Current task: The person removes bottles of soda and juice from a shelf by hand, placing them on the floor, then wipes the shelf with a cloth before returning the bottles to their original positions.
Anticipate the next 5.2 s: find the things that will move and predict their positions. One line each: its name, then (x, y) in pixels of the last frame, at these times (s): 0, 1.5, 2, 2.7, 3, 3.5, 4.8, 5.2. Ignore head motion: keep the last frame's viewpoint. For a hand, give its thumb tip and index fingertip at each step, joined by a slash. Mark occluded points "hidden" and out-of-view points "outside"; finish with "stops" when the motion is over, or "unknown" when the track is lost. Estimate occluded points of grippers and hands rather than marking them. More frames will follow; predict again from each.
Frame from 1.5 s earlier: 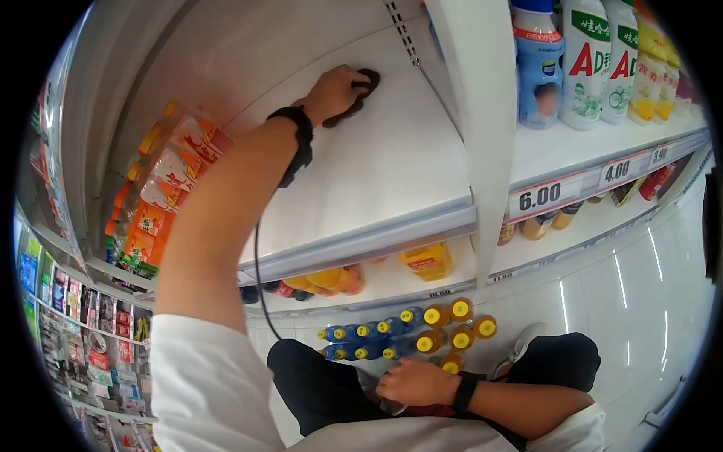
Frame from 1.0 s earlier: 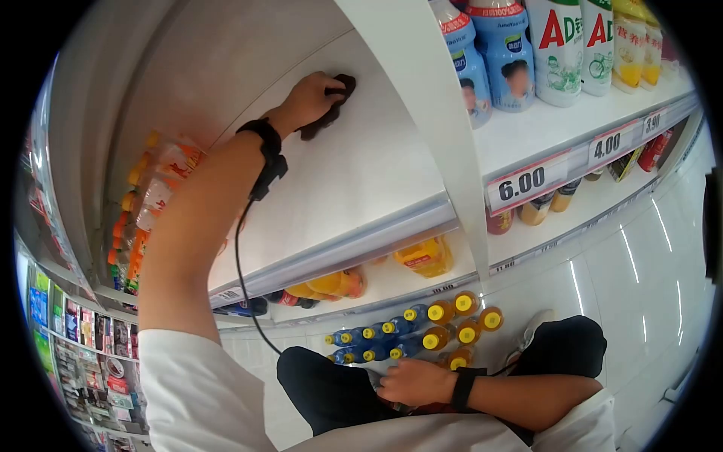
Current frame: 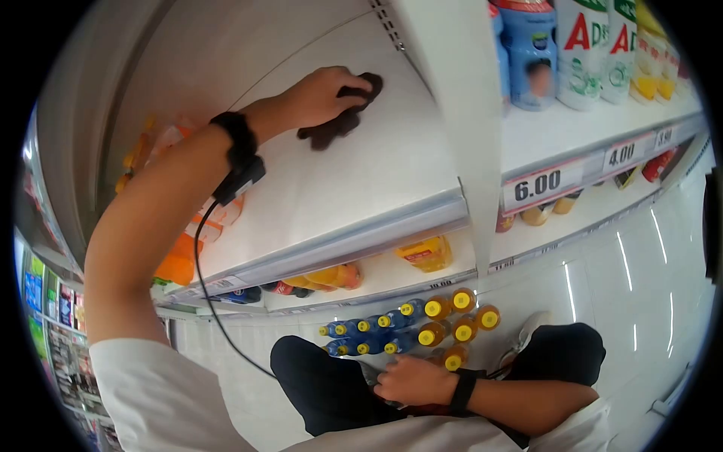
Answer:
dark brown cloth: (343, 113) (400, 161) (339, 194) (350, 167) (404, 152) (394, 142) (341, 105) (366, 128)
left hand: (361, 98)/(367, 90) (392, 176)/(406, 142) (354, 226)/(360, 176) (359, 189)/(360, 144) (421, 173)/(413, 124) (422, 158)/(396, 113) (363, 94)/(369, 76) (414, 94)/(405, 81)

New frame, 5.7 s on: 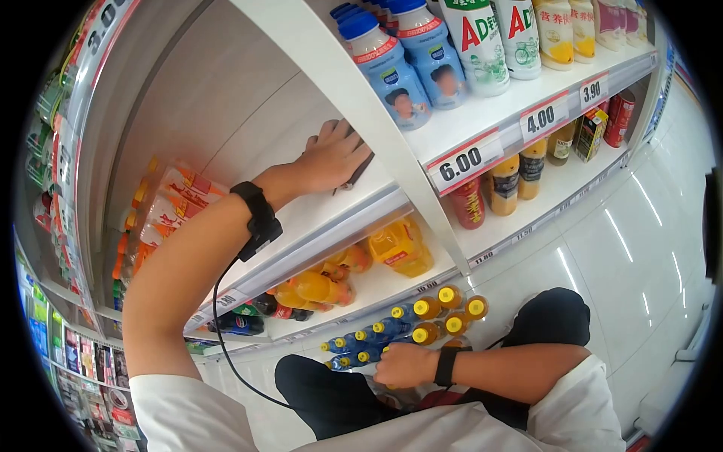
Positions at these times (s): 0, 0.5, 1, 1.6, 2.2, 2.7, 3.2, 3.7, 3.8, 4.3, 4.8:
dark brown cloth: (352, 167) (369, 174) (299, 184) (266, 222) (269, 177) (326, 111) (350, 161) (358, 155) (359, 154) (367, 149) (294, 199)
left hand: (363, 160)/(370, 141) (372, 184)/(382, 155) (314, 174)/(310, 159) (269, 203)/(267, 189) (272, 171)/(268, 164) (323, 135)/(326, 123) (342, 185)/(349, 168) (363, 108)/(360, 92) (370, 113)/(366, 93) (368, 174)/(378, 143) (298, 223)/(305, 193)

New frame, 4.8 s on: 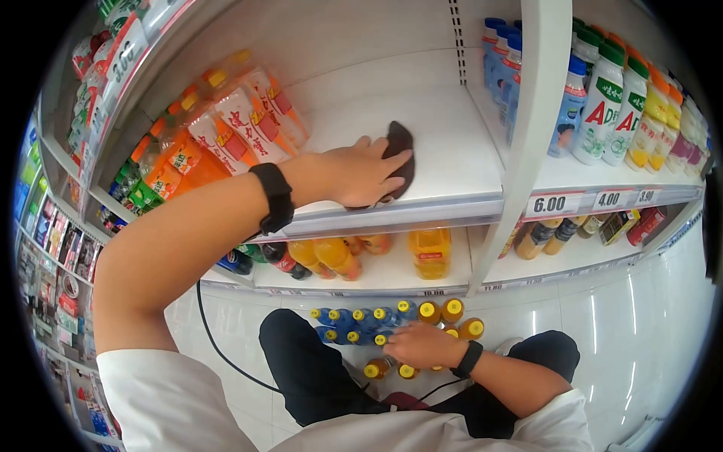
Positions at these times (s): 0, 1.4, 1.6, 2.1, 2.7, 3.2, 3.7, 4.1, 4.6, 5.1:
dark brown cloth: (395, 163) (435, 161) (348, 167) (345, 135) (354, 108) (359, 107) (363, 105) (428, 105) (387, 145) (398, 99)
left hand: (393, 187)/(404, 162) (419, 180)/(429, 155) (352, 169)/(357, 145) (370, 148)/(364, 130) (375, 115)/(374, 109) unknown

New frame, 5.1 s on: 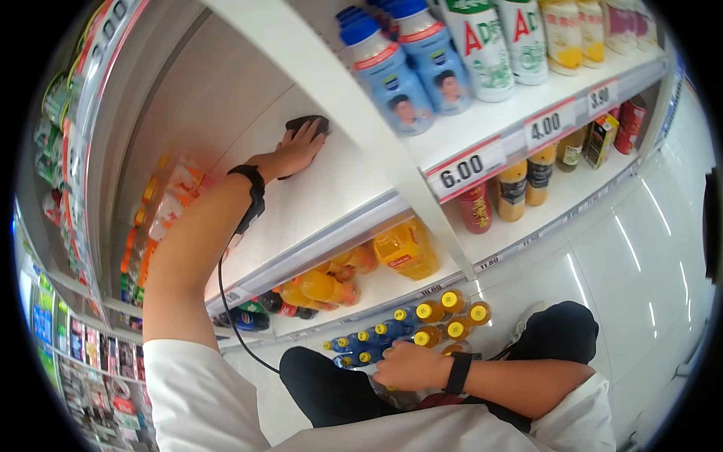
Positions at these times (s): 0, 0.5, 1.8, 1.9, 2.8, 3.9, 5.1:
dark brown cloth: (305, 131) hidden (312, 221) (321, 209) (250, 253) (206, 286) (214, 282)
left hand: (323, 142)/(324, 127) (367, 125)/(361, 105) (316, 195)/(325, 173) (331, 209)/(329, 178) (246, 252)/(251, 234) (202, 293)/(197, 268) (214, 282)/(215, 264)

